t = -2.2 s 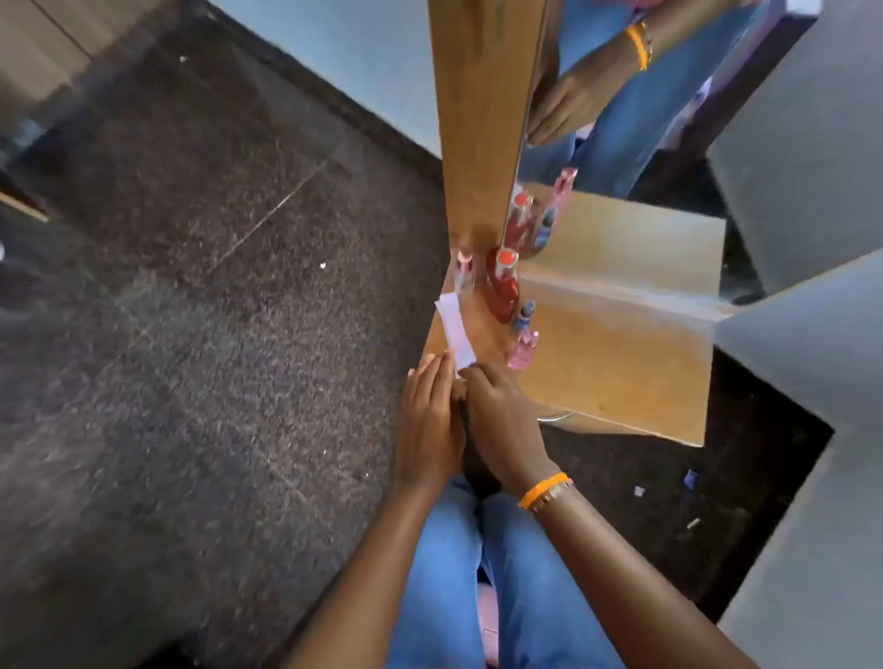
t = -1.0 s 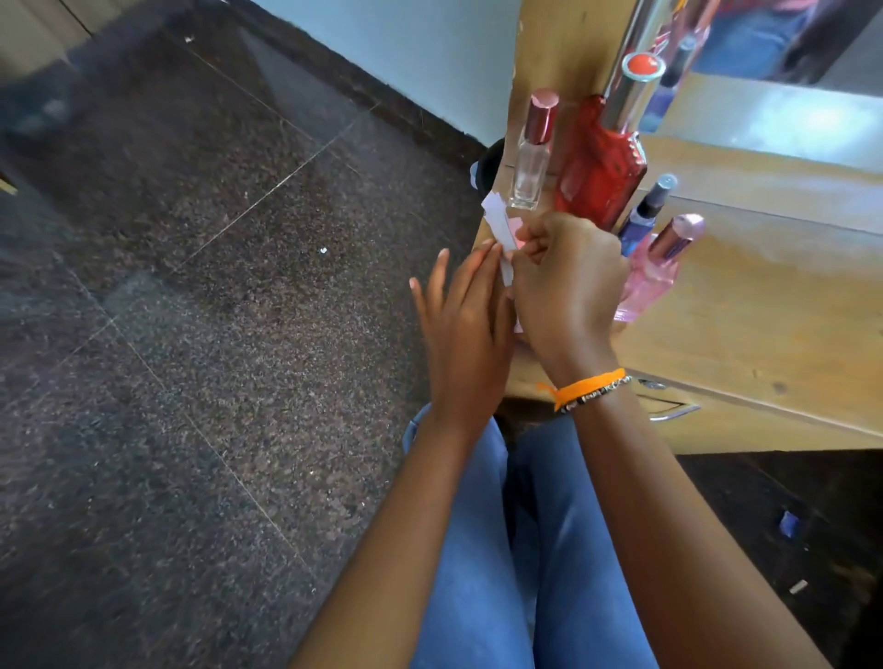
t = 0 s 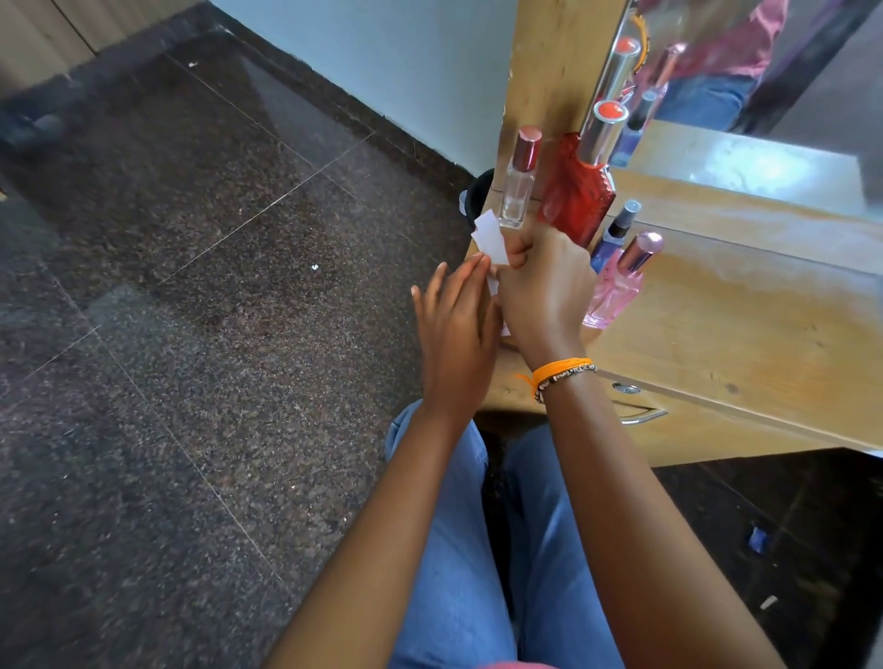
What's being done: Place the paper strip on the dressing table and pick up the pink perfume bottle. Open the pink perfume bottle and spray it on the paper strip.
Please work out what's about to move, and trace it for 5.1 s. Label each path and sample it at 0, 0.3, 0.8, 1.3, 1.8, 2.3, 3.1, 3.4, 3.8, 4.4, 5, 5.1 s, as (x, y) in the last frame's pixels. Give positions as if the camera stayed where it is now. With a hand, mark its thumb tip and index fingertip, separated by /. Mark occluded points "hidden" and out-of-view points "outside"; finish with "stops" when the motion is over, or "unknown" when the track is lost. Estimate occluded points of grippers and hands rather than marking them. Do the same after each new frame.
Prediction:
white paper strip: (493, 248) (494, 243) (503, 252) (525, 254) (578, 285) (582, 297) (712, 298) (668, 336) (711, 380) stops
white paper strip: hidden hidden hidden hidden (548, 305) (513, 271) hidden hidden hidden hidden hidden hidden
pink perfume bottle: (614, 290) (614, 290) (614, 290) (614, 290) (614, 290) (614, 290) (614, 290) (614, 290) (627, 293) (661, 330) (681, 320) (699, 313)
metallic pink perfume cap: (640, 251) (640, 251) (640, 251) (640, 251) (640, 251) (640, 251) (640, 251) (640, 251) (644, 257) (806, 264) (774, 356) hidden
left hand: (491, 291)/(487, 258) (495, 289)/(487, 258) (494, 291)/(490, 253) (488, 291)/(486, 250) (553, 273)/(562, 273) (504, 263)/(508, 255) (591, 287)/(600, 263) (616, 270)/(617, 249) (636, 301)/(633, 250) (668, 329)/(672, 271) (689, 314)/(697, 254) (708, 310)/(714, 251)
right hand: (506, 260)/(506, 260) (512, 251)/(507, 252) (524, 246)/(518, 249) (544, 235)/(542, 220) (570, 278)/(588, 263) (569, 292)/(577, 288) (712, 289)/(706, 272) (671, 333)/(661, 319) (690, 266)/(689, 261) (793, 262)/(812, 215) (732, 336)/(781, 253) (680, 354)/(747, 255)

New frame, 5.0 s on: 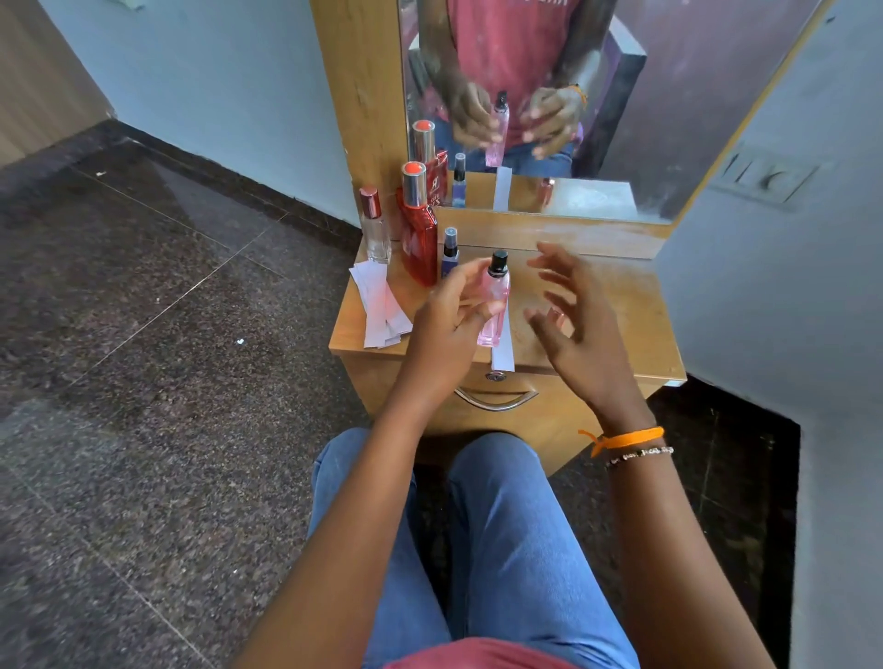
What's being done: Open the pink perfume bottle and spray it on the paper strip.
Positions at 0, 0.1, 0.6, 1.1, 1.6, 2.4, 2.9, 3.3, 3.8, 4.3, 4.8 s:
white paper strip: (504, 345) (504, 345) (507, 328) (506, 354) (462, 353) (484, 351) (486, 360) (493, 352) (498, 342) (497, 327) (496, 324)
pink perfume bottle: (493, 305) (503, 297) (555, 281) (564, 286) (533, 321) (511, 328) (515, 330) (525, 318) (545, 306) stops
left hand: (496, 299)/(494, 257) (506, 294)/(504, 253) (490, 303)/(487, 262) (497, 298)/(499, 299) (473, 296)/(472, 293) (487, 314)/(467, 272) (488, 318)/(471, 277) (491, 317)/(473, 276) (487, 310)/(488, 277) (495, 331)/(489, 297) (486, 307)/(505, 286)
right hand: (528, 310)/(541, 246) (497, 330)/(518, 251) (530, 317)/(571, 231) (538, 323)/(570, 227) (523, 317)/(520, 254) (500, 343)/(495, 280) (503, 342)/(499, 283) (510, 330)/(512, 269) (529, 326)/(530, 259) (530, 328)/(529, 260) (526, 304)/(544, 251)

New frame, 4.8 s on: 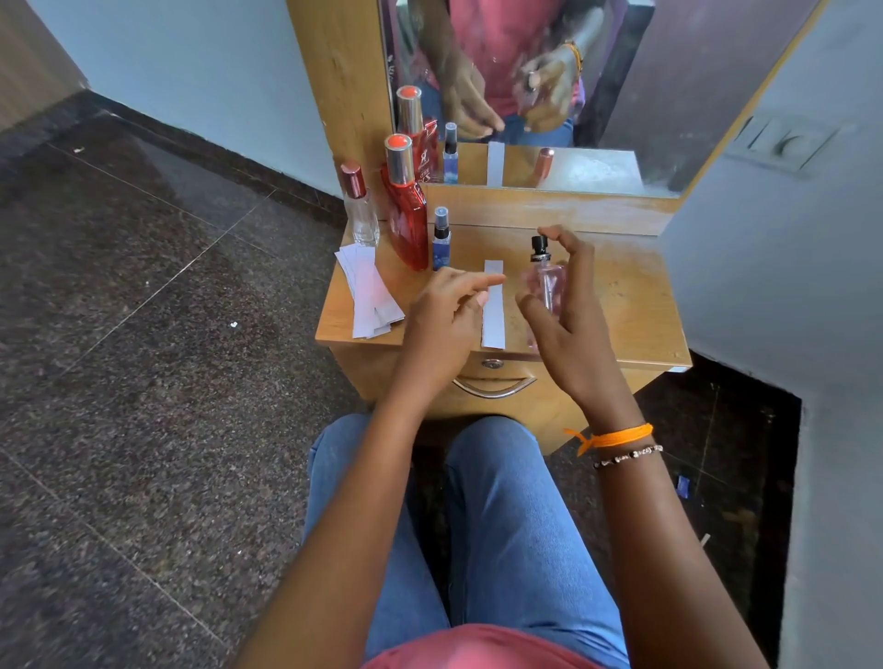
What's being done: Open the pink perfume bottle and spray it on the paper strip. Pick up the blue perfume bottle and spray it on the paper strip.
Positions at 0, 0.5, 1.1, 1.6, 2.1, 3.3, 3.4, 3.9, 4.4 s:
white paper strip: hidden hidden hidden hidden hidden (351, 291) (348, 290) (336, 280) (380, 311)
pink perfume bottle: (545, 290) (510, 298) (506, 294) (507, 296) (520, 250) (501, 247) stops
metallic pink perfume cap: hidden (556, 302) (547, 236) (529, 249) (537, 208) (509, 209) stops
left hand: (481, 294)/(500, 270) (524, 330)/(522, 290) (516, 322)/(509, 276) (518, 320)/(518, 276) (454, 313)/(473, 276) (353, 329)/(349, 301) (353, 327)/(352, 306) (347, 327)/(348, 293) (384, 281)/(396, 285)
right hand: (523, 290)/(542, 232) (582, 302)/(566, 245) (555, 237)/(548, 206) (512, 284)/(520, 221) (508, 258)/(521, 220) (382, 281)/(386, 284) (372, 272)/(381, 273) (357, 274)/(366, 280) (392, 297)/(404, 309)

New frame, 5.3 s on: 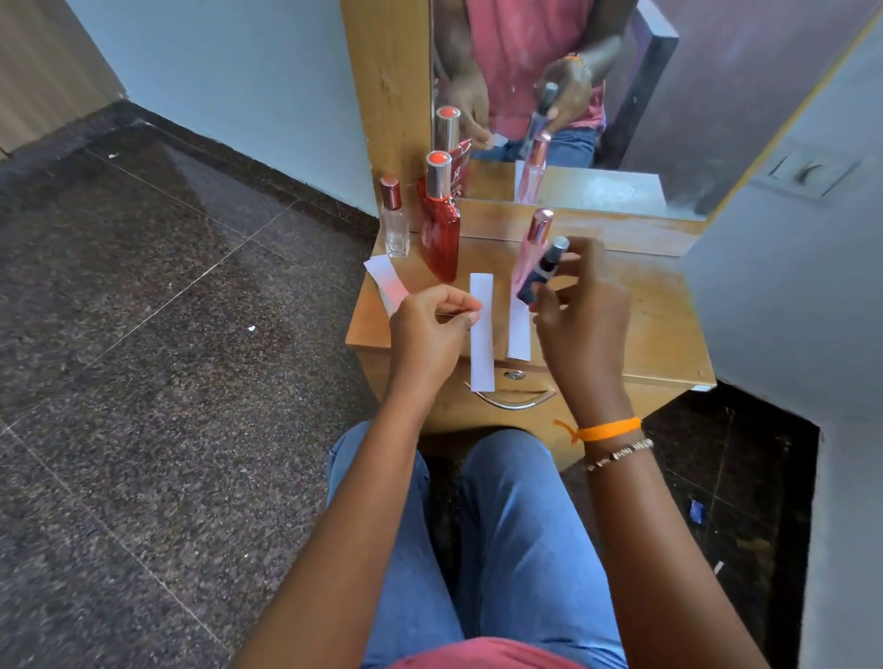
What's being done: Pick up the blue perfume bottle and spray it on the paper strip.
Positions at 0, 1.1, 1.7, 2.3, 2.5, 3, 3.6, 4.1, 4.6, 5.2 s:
white paper strip: (481, 332) (585, 364) (585, 364) (585, 364) (585, 364) (585, 364) (595, 349) (587, 347) (572, 375) (552, 373)
small blue perfume bottle: (539, 276) (561, 321) (553, 338) (561, 348) (566, 347) (610, 306) (628, 293) (628, 305) (593, 321) (579, 332)
small clear perfume cap: (557, 248) (572, 283) (575, 306) (624, 331) hidden hidden hidden hidden hidden hidden
left hand: (471, 314)/(480, 305) (564, 300)/(581, 289) (562, 314)/(579, 323) (564, 333)/(588, 320) (566, 326)/(587, 312) (560, 301)/(572, 273) (566, 310)/(568, 296) (555, 320)/(563, 315) (548, 334)/(543, 326) (547, 337)/(542, 318)
right hand: (547, 287)/(551, 252) (561, 332)/(582, 292) (567, 301)/(565, 306) (627, 338)/(622, 326) (621, 342)/(627, 309) (598, 327)/(609, 291) (610, 316)/(619, 284) (626, 288)/(598, 248) (585, 308)/(570, 276) (577, 315)/(557, 303)

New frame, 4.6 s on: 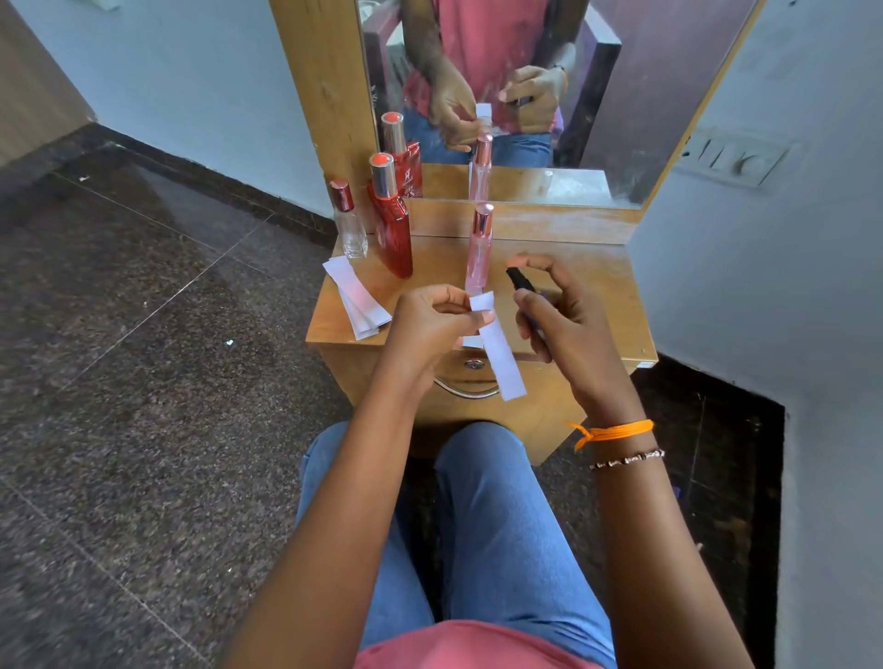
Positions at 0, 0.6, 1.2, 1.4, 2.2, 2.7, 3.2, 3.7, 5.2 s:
white paper strip: (498, 348) (487, 349) (493, 350) (493, 351) (507, 326) (505, 314) (501, 313) stops
small blue perfume bottle: (528, 302) (515, 312) (519, 318) (520, 318) (551, 297) (546, 297) (549, 297) (532, 298) (507, 304)
left hand: (492, 319)/(486, 311) (492, 322)/(488, 304) (498, 326)/(495, 302) (498, 325)/(495, 302) (504, 293)/(511, 293) (485, 313)/(502, 288) (495, 323)/(502, 290) (514, 302)/(521, 271) (508, 316)/(506, 293)
right hand: (521, 291)/(504, 261) (515, 298)/(492, 286) (528, 292)/(500, 292) (527, 292)/(501, 293) (564, 267)/(536, 265) (559, 267)/(532, 264) (562, 269)/(533, 265) (534, 272)/(525, 263) (507, 301)/(510, 246)

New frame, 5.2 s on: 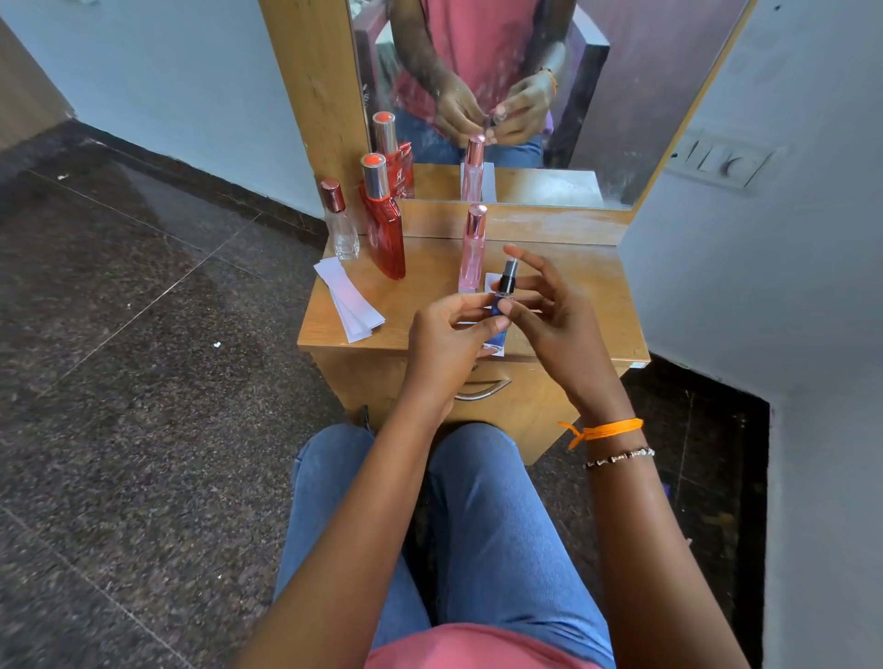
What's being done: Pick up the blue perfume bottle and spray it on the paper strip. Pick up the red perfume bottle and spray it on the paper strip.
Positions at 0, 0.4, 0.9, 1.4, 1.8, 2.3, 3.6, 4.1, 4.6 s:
white paper strip: hidden hidden hidden hidden hidden hidden (353, 286) (368, 277) (392, 293)
small blue perfume bottle: (501, 306) (499, 309) (514, 265) (495, 262) stops
small clear perfume cap: (510, 268) (510, 271) (527, 237) (502, 235) stops
left hand: (503, 318)/(500, 295) (504, 317)/(501, 297) (476, 316)/(477, 291) (457, 311)/(469, 296) (454, 311)/(469, 298) (394, 318)/(405, 306) (346, 330)/(337, 294) (342, 319)/(341, 292) (378, 283)/(386, 283)
right hand: (501, 303)/(504, 248) (498, 304)/(501, 258) (524, 267)/(540, 198) (504, 264)/(512, 204) (511, 268)/(516, 209) (435, 287)/(425, 285) (366, 301)/(369, 295) (373, 292)/(377, 304) (400, 308)/(417, 338)

